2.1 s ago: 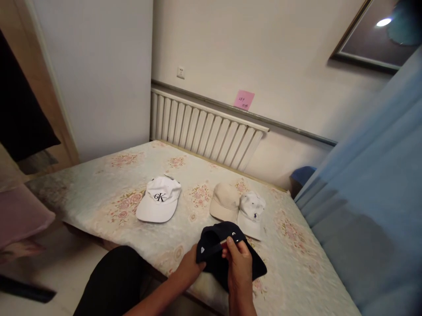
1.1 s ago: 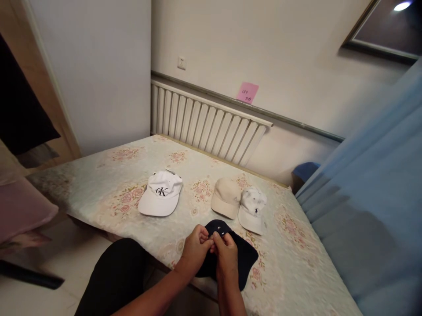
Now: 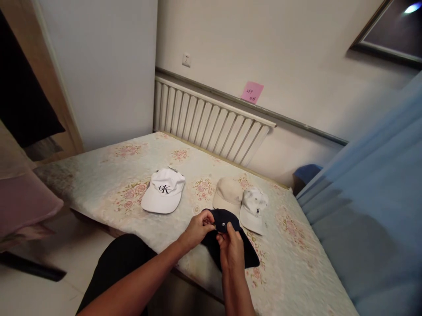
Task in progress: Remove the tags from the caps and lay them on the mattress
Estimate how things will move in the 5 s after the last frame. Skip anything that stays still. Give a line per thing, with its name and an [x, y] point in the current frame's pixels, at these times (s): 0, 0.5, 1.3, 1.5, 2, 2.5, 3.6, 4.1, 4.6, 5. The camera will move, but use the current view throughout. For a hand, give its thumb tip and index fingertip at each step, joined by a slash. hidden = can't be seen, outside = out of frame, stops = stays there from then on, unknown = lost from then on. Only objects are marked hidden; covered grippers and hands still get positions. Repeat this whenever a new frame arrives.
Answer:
dark navy baseball cap: [228, 238] [218, 239] [216, 240] [217, 239] [216, 241] [217, 241] [214, 242] stops
left hand: [213, 227]/[213, 224] [204, 233]/[211, 227] [204, 235]/[203, 234] [204, 234]/[202, 233] [203, 233]/[199, 233] [202, 233]/[197, 233] [201, 237]/[199, 235] stops
right hand: [229, 222]/[226, 225] [217, 222]/[218, 228] [214, 226]/[215, 231] [213, 228]/[214, 230] [210, 235]/[212, 233] [206, 241]/[209, 232] [200, 244]/[204, 233] [198, 243]/[202, 233] stops

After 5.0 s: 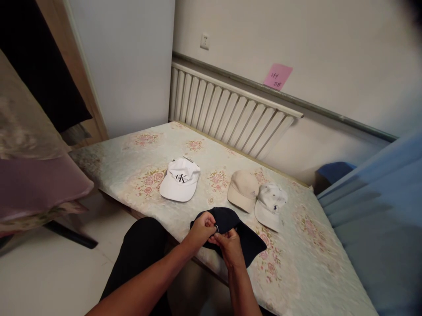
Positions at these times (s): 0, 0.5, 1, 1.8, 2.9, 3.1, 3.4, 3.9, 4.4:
left hand: [217, 229]/[214, 223] [216, 228]/[212, 224] [214, 228]/[211, 226] [213, 228]/[212, 228] [206, 234]/[209, 235] [206, 234]/[210, 237] [208, 235]/[211, 237] [209, 235]/[212, 237] [211, 242]/[202, 216]
right hand: [214, 233]/[217, 225] [213, 234]/[217, 228] [214, 235]/[217, 228] [215, 235]/[218, 229] [216, 232]/[221, 227] [216, 230]/[221, 227] [217, 228]/[220, 229] [215, 224]/[219, 228] [231, 211]/[232, 217]

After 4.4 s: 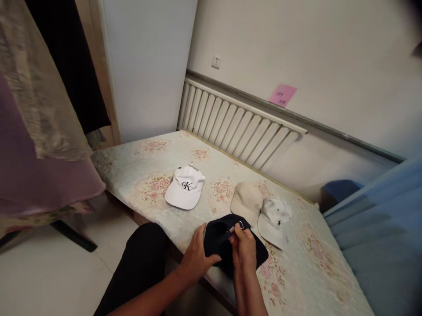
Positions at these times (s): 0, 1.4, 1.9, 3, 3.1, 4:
dark navy baseball cap: [231, 243] [268, 274] [269, 287] [258, 276] [254, 274] [241, 260]
left hand: [215, 253]/[206, 225] [232, 253]/[236, 251] [229, 262]/[234, 257] [232, 259]/[235, 256] [230, 256]/[232, 252] [223, 249]/[221, 251]
right hand: [236, 222]/[237, 228] [313, 284]/[309, 277] [317, 294]/[314, 298] [297, 269]/[290, 271] [291, 262]/[282, 263] [265, 296]/[263, 301]

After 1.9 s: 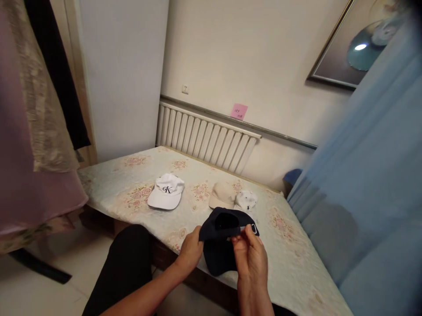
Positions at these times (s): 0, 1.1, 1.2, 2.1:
dark navy baseball cap: [227, 238] [223, 238] [222, 239] [217, 241]
left hand: [202, 235]/[207, 233] [207, 236]/[210, 235] [206, 236]/[208, 235] [202, 235]/[202, 239]
right hand: [245, 223]/[246, 228] [242, 220]/[239, 224] [238, 217]/[235, 221] [235, 261]/[236, 267]

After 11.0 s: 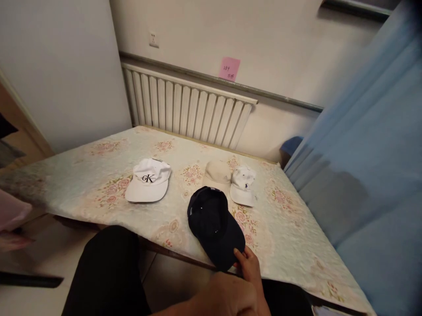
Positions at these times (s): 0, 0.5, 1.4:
dark navy baseball cap: [215, 226] [215, 226] [202, 234]
left hand: outside [218, 236]/[221, 235] [205, 227]/[209, 220]
right hand: [234, 248]/[234, 248] [234, 249]/[234, 249] [225, 249]/[223, 242]

